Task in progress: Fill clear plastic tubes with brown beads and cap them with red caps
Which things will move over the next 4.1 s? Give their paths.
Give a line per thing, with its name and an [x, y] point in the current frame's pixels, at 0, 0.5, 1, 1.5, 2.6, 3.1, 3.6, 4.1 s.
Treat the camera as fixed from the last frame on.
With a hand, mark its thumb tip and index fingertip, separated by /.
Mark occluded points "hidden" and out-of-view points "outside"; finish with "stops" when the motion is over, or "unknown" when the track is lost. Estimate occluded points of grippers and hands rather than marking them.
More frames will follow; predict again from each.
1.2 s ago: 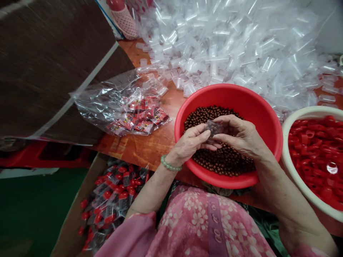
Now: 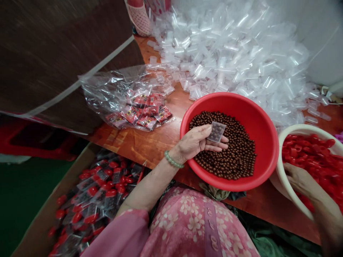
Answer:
red plastic flip cap: hidden [250, 142] [229, 132] [233, 126] [238, 112] [221, 121] [221, 123] [218, 122]
left hand: [215, 128]/[222, 132] [221, 133]/[223, 133] [224, 137]/[225, 134] [223, 134]/[224, 131] [217, 127]/[222, 128] [220, 129]/[221, 130] [219, 132]/[222, 132] [216, 129]/[219, 130]

